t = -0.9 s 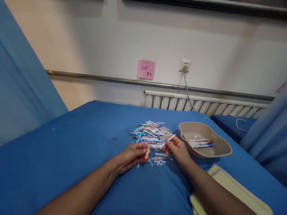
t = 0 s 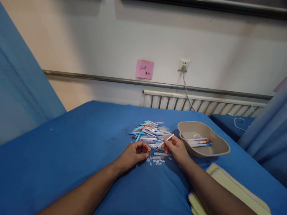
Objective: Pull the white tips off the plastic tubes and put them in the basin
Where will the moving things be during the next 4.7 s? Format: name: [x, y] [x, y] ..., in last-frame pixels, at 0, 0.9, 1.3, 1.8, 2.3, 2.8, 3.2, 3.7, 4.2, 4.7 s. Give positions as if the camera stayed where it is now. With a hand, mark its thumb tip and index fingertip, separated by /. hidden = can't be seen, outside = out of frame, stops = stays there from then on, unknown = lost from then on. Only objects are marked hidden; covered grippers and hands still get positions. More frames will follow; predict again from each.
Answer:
thin white plastic tube: [166, 141] [169, 137] [168, 137] [168, 138] [170, 136] [169, 137] [167, 138] [164, 140] [163, 143] [162, 144]
orange pen barrel: [148, 150] hidden hidden hidden hidden [145, 155] hidden hidden hidden hidden
translucent pinkish pen barrel: [158, 158] [158, 158] [159, 157] [152, 150] [145, 143] [145, 142] [149, 147] [150, 148] [151, 151] [151, 152]
left hand: [152, 156]/[149, 152] [159, 159]/[160, 156] [157, 157]/[155, 159] [156, 155]/[154, 157] [150, 147]/[150, 146] [150, 143]/[148, 142] [153, 148]/[157, 146] [154, 151]/[157, 149] [155, 152]/[156, 154] [154, 151]/[156, 153]
right hand: [164, 139]/[166, 142] [168, 135]/[168, 138] [167, 135]/[168, 139] [167, 136]/[167, 139] [170, 135]/[169, 138] [169, 135]/[168, 139] [169, 135]/[167, 138] [166, 138]/[164, 140] [170, 135]/[167, 137] [170, 135]/[166, 137]

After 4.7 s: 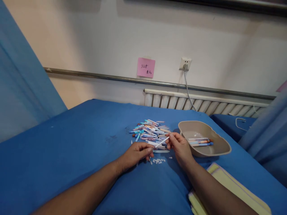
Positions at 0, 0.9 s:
thin white plastic tube: [162, 143] [156, 148]
right hand: [171, 134]/[167, 136] [160, 143]/[159, 147]

